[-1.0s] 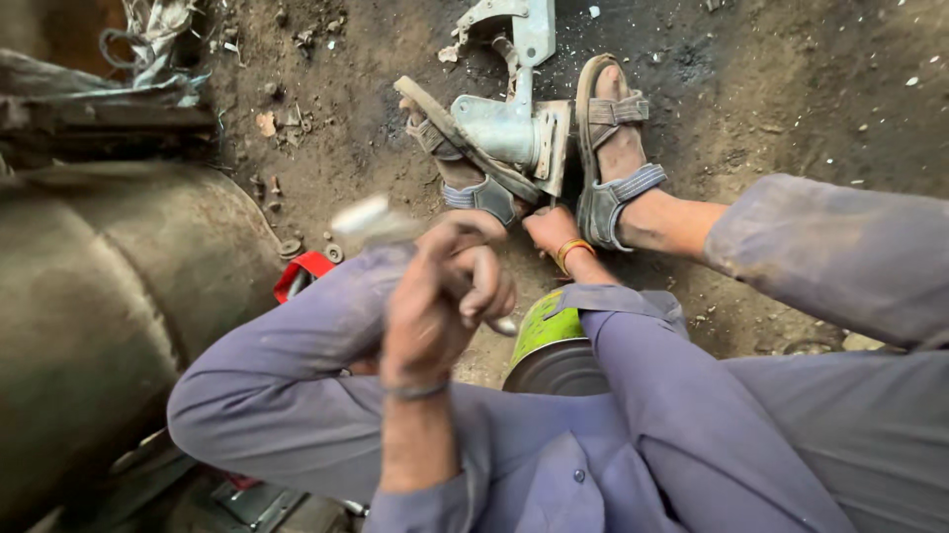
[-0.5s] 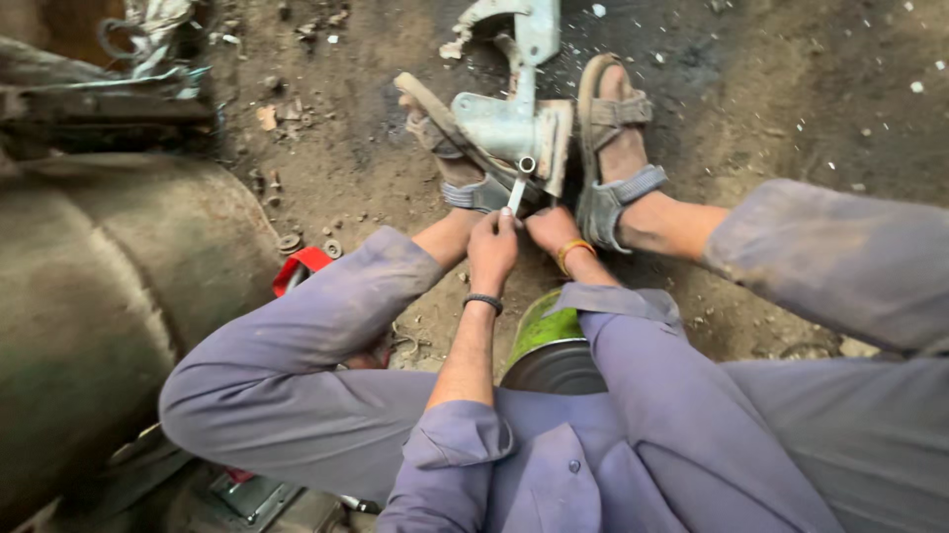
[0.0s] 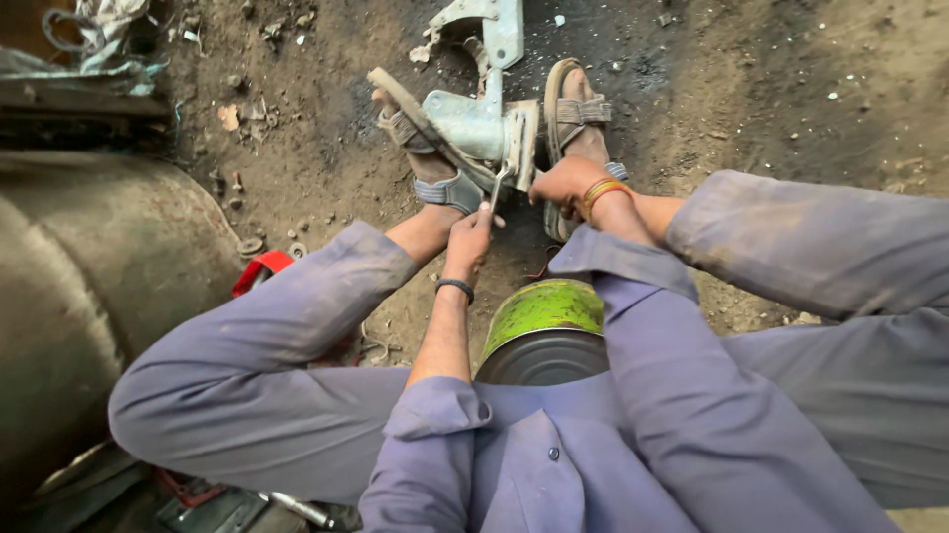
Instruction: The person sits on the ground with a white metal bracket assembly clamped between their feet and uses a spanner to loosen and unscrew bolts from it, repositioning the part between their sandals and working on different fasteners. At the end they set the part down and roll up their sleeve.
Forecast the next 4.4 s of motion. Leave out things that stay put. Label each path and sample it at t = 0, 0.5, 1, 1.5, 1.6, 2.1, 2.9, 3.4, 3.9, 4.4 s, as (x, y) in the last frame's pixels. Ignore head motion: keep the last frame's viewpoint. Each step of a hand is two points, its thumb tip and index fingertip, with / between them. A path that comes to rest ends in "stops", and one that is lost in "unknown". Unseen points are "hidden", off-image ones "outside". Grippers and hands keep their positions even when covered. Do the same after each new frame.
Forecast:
silver ring spanner: (495, 195) (496, 198) (500, 236) hidden hidden hidden (488, 247) (494, 186) (514, 189) (512, 185)
second steel spanner: (540, 176) (541, 180) (515, 217) (495, 234) (491, 238) (490, 223) (520, 209) (559, 174) (556, 182) hidden
left hand: (486, 200)/(502, 224) (489, 214)/(490, 243) (509, 265)/(488, 256) (552, 127)/(532, 85) (533, 29)/(513, 1) (496, 90)/(480, 110) (455, 253)/(502, 253) (486, 184)/(508, 209) (506, 178)/(525, 203) (499, 187)/(514, 217)
right hand: (529, 204)/(549, 208) (530, 202)/(544, 196) (493, 232)/(503, 245) (487, 222)/(495, 235) (480, 226)/(488, 240) (475, 217)/(482, 231) (490, 230)/(501, 241) (549, 201)/(574, 193) (540, 207)/(557, 207) (536, 190)/(557, 188)

